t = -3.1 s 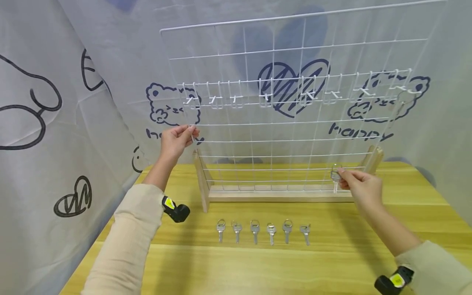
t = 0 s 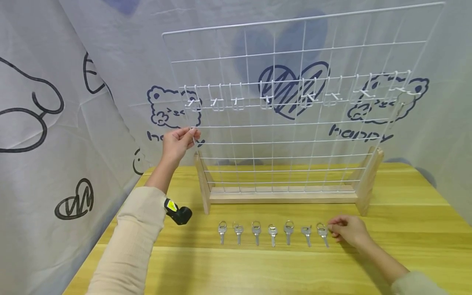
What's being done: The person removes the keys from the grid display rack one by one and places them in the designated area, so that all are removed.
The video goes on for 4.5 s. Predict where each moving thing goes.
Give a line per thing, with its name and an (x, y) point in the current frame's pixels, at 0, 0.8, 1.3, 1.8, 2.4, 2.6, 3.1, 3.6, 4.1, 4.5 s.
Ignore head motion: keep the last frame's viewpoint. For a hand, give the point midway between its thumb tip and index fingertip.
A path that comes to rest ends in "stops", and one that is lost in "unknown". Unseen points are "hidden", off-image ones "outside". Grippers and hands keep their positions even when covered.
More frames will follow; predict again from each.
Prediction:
right hand: (323, 222) (350, 172) (369, 148) (404, 113) (393, 106) (392, 105) (394, 103) (395, 102) (402, 100) (408, 101)

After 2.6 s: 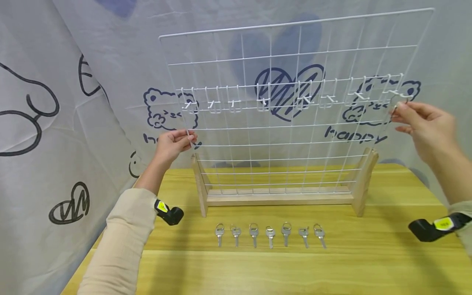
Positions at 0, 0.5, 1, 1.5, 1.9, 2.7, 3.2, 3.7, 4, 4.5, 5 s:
silver key with ring: (392, 111) (392, 115) (393, 115) (397, 111) (401, 110) (386, 135) (368, 170) (358, 200) (351, 217) (339, 232) (338, 235)
right hand: (385, 107) (388, 105) (389, 105) (395, 102) (401, 103) (384, 128) (365, 162) (354, 190) (344, 207) (336, 220) (334, 223)

